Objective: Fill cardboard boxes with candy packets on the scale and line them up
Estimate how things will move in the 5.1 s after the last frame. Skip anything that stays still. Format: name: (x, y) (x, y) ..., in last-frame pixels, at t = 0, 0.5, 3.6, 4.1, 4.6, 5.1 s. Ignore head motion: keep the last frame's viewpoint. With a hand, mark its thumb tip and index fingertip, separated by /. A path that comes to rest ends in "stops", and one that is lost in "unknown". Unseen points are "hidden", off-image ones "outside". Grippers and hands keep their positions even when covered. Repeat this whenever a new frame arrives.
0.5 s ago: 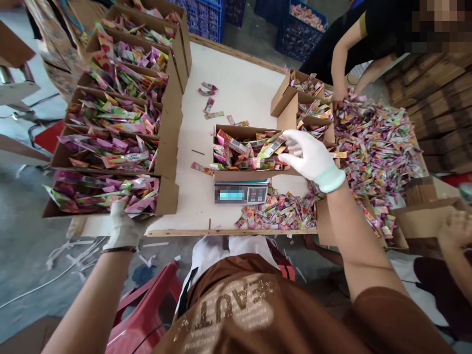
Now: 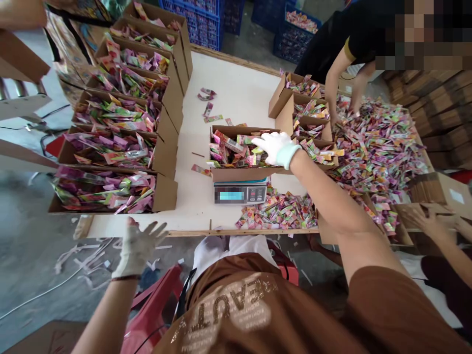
cardboard box of candy packets: (243, 152) (243, 152) (110, 234) (118, 202) (123, 180) (114, 184)
cardboard box of candy packets: (317, 155) (317, 155) (317, 155) (309, 151) (321, 147) (247, 156)
handful of candy packets: (258, 149) (271, 147) hidden hidden hidden hidden
left hand: (131, 218)/(145, 218) (186, 233)/(189, 232) unknown
right hand: (268, 157)/(254, 140) (285, 138)/(276, 138) (163, 254)/(154, 248) (315, 168)/(314, 162) (319, 164)/(324, 164) (248, 172)/(246, 169)

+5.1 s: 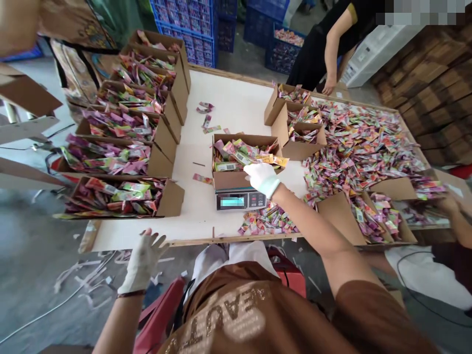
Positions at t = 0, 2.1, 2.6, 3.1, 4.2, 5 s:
cardboard box of candy packets: (122, 197) (122, 197) (124, 179) (126, 161) stops
cardboard box of candy packets: (350, 216) (350, 216) (350, 216) (350, 216) (350, 216) (323, 179)
handful of candy packets: hidden (271, 132) (278, 139) (285, 146) (318, 186) hidden
left hand: (152, 231)/(151, 232) (153, 219)/(155, 222) unknown
right hand: (247, 178)/(246, 175) (275, 139)/(272, 132) unknown

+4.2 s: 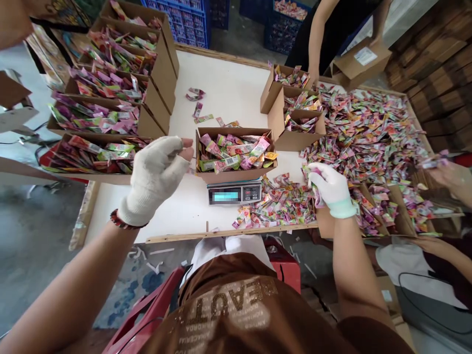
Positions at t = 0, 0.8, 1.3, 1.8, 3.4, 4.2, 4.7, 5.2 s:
cardboard box of candy packets: (235, 153) hidden hidden hidden (109, 181) stops
cardboard box of candy packets: (358, 211) (320, 173) (301, 154) (230, 146) (234, 148) stops
handful of candy packets: hidden hidden hidden hidden (274, 128) (315, 148) (305, 127) (307, 187)

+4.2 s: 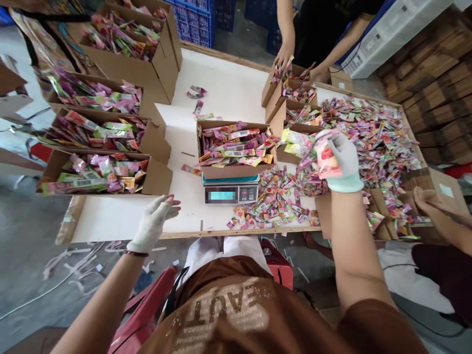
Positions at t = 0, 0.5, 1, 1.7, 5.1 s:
handful of candy packets: (313, 149) (304, 129) (303, 190) (314, 135) hidden
left hand: (175, 199)/(174, 197) (178, 208)/(176, 205) (155, 188)/(153, 190) (172, 174)/(171, 174) (154, 197)/(155, 202)
right hand: (321, 137)/(313, 140) (311, 121)/(292, 123) (299, 188)/(300, 191) (316, 130)/(311, 130) unknown

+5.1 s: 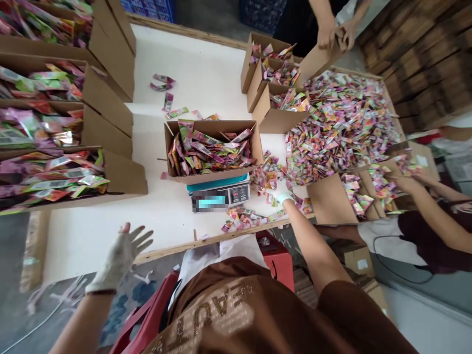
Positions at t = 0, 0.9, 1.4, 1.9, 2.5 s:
handful of candy packets: hidden hidden (298, 174) (301, 161) (273, 129)
left hand: (132, 221)/(135, 226) (153, 249)/(157, 245) (129, 192)/(130, 194) unknown

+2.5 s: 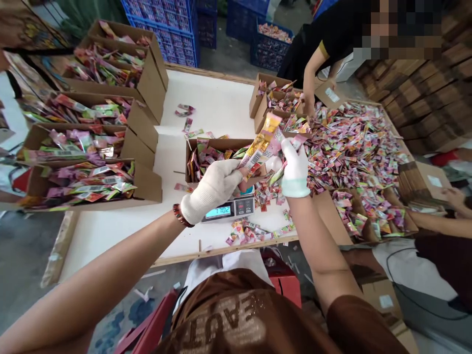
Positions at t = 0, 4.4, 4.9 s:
left hand: (248, 169)/(244, 181) (148, 253)/(153, 253) (179, 238)/(177, 235)

